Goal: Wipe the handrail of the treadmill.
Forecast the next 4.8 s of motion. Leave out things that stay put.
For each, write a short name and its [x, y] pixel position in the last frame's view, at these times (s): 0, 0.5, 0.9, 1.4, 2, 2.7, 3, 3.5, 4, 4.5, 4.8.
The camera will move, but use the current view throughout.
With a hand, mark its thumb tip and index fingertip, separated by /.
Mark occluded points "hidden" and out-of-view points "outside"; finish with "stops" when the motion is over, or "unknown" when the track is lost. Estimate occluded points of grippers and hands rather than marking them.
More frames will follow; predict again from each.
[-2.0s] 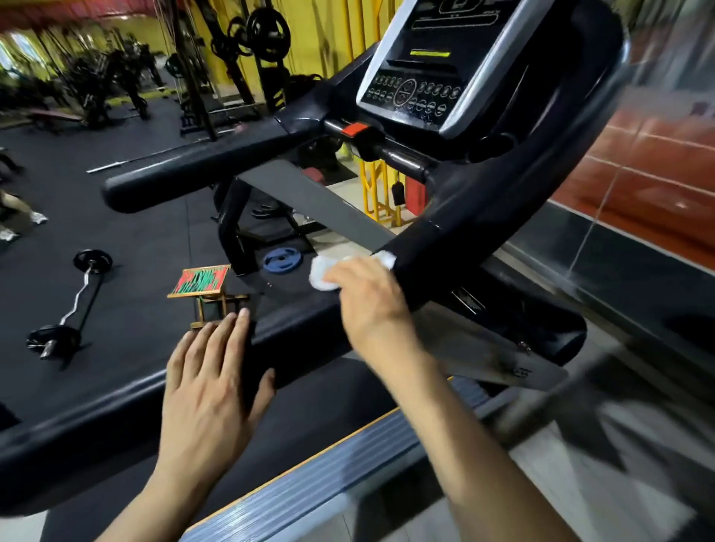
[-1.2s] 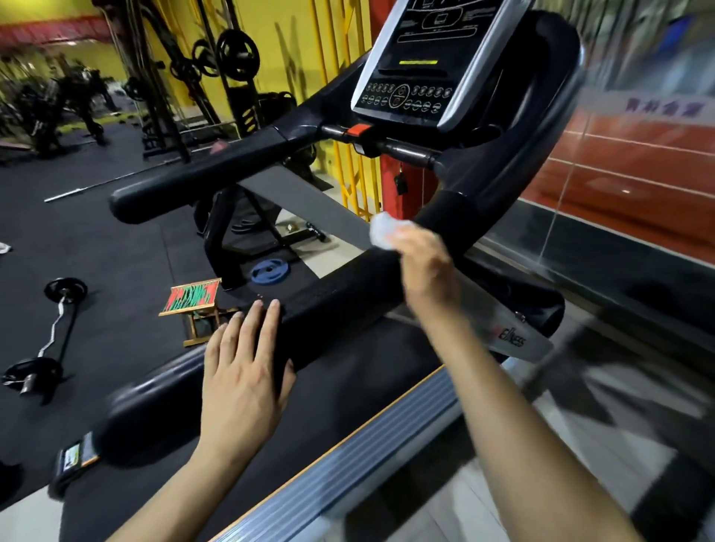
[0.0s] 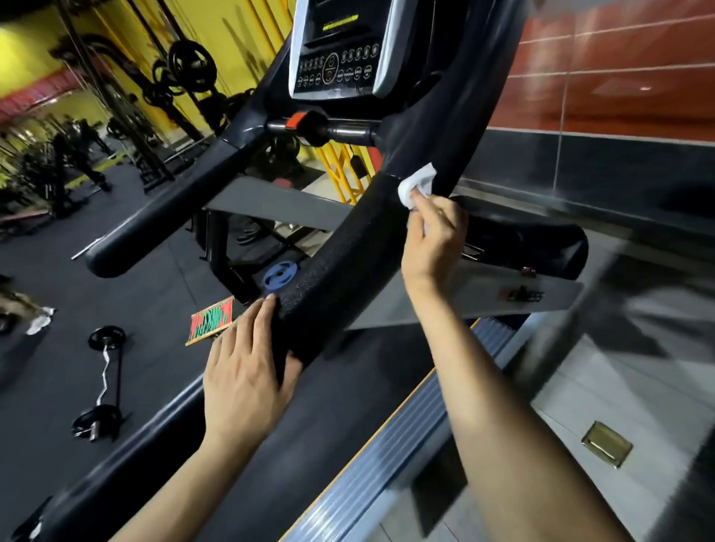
white cleaning wipe: [417, 186] [412, 207] [383, 292] [371, 308] [138, 407] [83, 449] outside [65, 532] [192, 443] [289, 371] [178, 476]
left hand: [287, 352]/[263, 303] [292, 349]/[264, 303] [292, 348]/[265, 301] [289, 351]/[263, 301] [132, 484]/[94, 450] outside/[36, 533] outside outside/[27, 538] outside/[59, 508] outside/[73, 493] outside/[71, 493]
right hand: [426, 211]/[419, 192] [417, 229]/[410, 215] [388, 308]/[385, 303] [365, 318]/[367, 307] [158, 424]/[137, 419] [117, 467]/[94, 451] outside outside/[73, 538] [198, 462]/[189, 447] [293, 385]/[289, 376] [194, 477]/[182, 478]

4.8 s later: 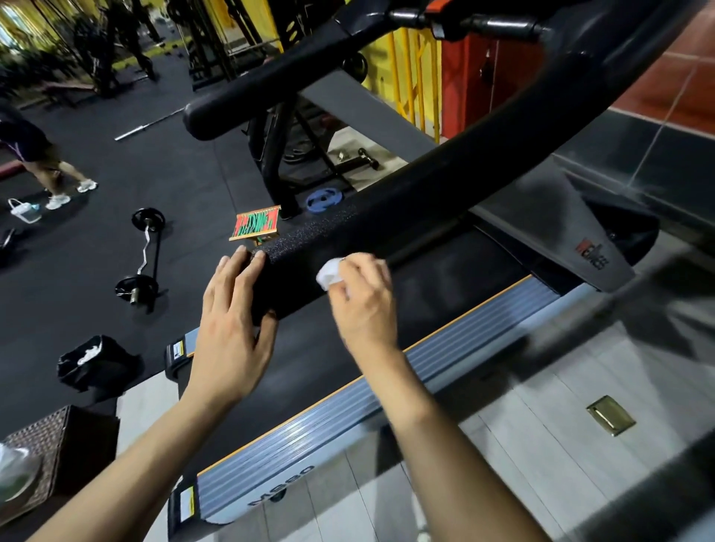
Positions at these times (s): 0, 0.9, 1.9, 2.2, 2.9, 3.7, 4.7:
white cleaning wipe: [332, 274] [261, 232] [236, 296] [250, 312] [333, 273] [319, 292] [474, 111]
left hand: [266, 312]/[257, 255] [215, 355]/[226, 306] [172, 349]/[185, 318] [174, 334]/[194, 305] [224, 314]/[243, 258] [260, 292]/[270, 247] [370, 260]/[376, 215]
right hand: [344, 279]/[336, 276] [284, 250]/[267, 236] [227, 314]/[229, 309] [255, 332]/[237, 316] [323, 297]/[324, 270] [315, 300]/[312, 287] [485, 136]/[472, 121]

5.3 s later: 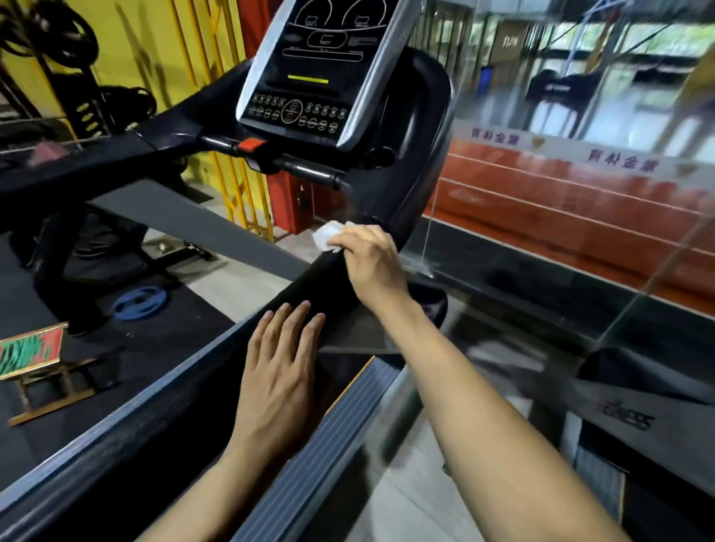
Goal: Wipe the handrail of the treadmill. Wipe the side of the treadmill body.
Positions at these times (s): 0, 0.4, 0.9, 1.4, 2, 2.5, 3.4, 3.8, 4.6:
white cleaning wipe: [330, 235] [376, 187] [383, 176] [382, 224] [380, 280] [361, 302] [352, 330] [352, 344] [375, 297]
left hand: [318, 363]/[312, 315] [352, 315]/[339, 275] [352, 283]/[325, 255] [360, 284]/[336, 262] [345, 331]/[354, 306] [327, 370]/[338, 331] [307, 374]/[324, 336] [312, 374]/[324, 336] [352, 353]/[359, 326]
right hand: [356, 250]/[336, 244] [396, 203]/[377, 196] [399, 176]/[386, 180] unknown

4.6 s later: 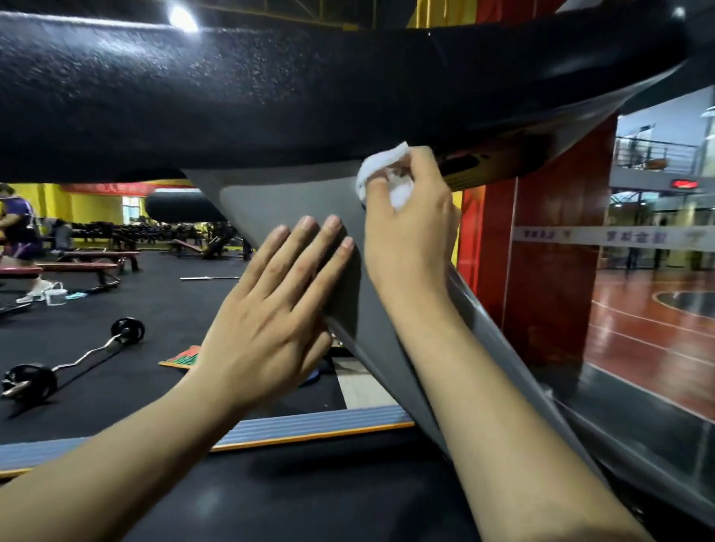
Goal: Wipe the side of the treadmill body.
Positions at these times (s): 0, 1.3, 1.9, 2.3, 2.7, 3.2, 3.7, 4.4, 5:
white cleaning wipe: [385, 175] [346, 309] [482, 329] [460, 241] [541, 365] [456, 396] [520, 485] [608, 464] [590, 489]
left hand: [327, 314]/[342, 233] [258, 278]/[275, 211] [318, 335]/[333, 270] [372, 374]/[392, 310] [373, 387]/[397, 316] [362, 384]/[396, 317] [386, 390]/[403, 315] [512, 392]/[519, 332] [517, 387]/[512, 332]
right hand: [386, 170]/[384, 167] [350, 337]/[327, 319] [468, 367]/[459, 339] [460, 257]/[443, 256] [542, 382]/[517, 382] [448, 425]/[431, 405] [504, 510]/[520, 474] [600, 482]/[580, 455] [562, 504]/[559, 479]

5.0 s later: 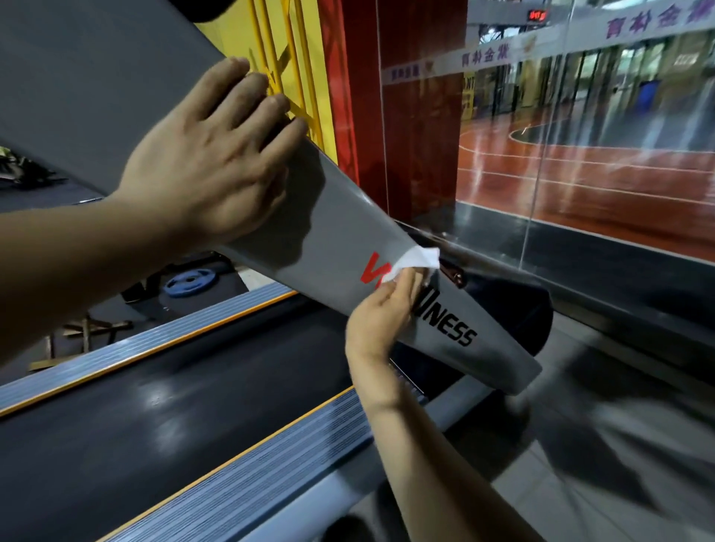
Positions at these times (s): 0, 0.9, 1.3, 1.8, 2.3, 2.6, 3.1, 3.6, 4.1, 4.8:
white cleaning wipe: [411, 264] [399, 311] [311, 262] [391, 215] [448, 251] [426, 233] [439, 304] [442, 316] [440, 335] [431, 264]
left hand: [292, 159]/[284, 97] [295, 158]/[286, 98] [294, 157]/[284, 94] [298, 161]/[284, 98] [354, 206]/[338, 167] [383, 233]/[371, 185] [388, 232]/[371, 186] [388, 227]/[373, 186] [386, 228]/[372, 184] [385, 227]/[365, 190]
right hand: [388, 283]/[389, 266] [379, 338]/[385, 318] [306, 290]/[309, 257] [387, 242]/[379, 226] [452, 259]/[447, 280] [431, 245]/[414, 245] [427, 328]/[425, 312] [422, 341]/[435, 319] [450, 379]/[457, 367] [416, 298]/[413, 275]

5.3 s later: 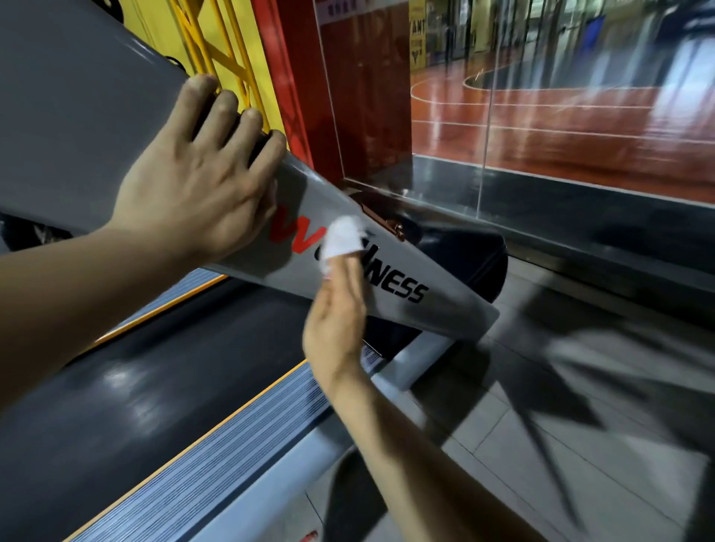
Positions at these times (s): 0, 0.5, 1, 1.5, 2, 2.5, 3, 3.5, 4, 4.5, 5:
white cleaning wipe: [343, 240] [457, 274] [451, 283] [398, 216] [413, 239] [388, 262] [400, 245] [371, 294] [407, 249] [432, 242] [454, 265]
left hand: [279, 165]/[252, 114] [284, 175]/[262, 118] [284, 168]/[248, 117] [377, 214]/[362, 226] [379, 216]/[359, 221] [379, 213]/[359, 218] [377, 210]/[361, 219] [378, 209]/[360, 218] [383, 209]/[357, 212] [419, 233]/[409, 220] [414, 243]/[403, 244]
right hand: [338, 283]/[333, 250] [456, 288]/[449, 297] [456, 283]/[444, 291] [412, 232]/[396, 242] [421, 252]/[414, 244] [382, 291]/[380, 266] [382, 280]/[388, 248] [360, 322]/[366, 293] [392, 277]/[401, 249] [426, 247]/[409, 253] [465, 272]/[458, 269]

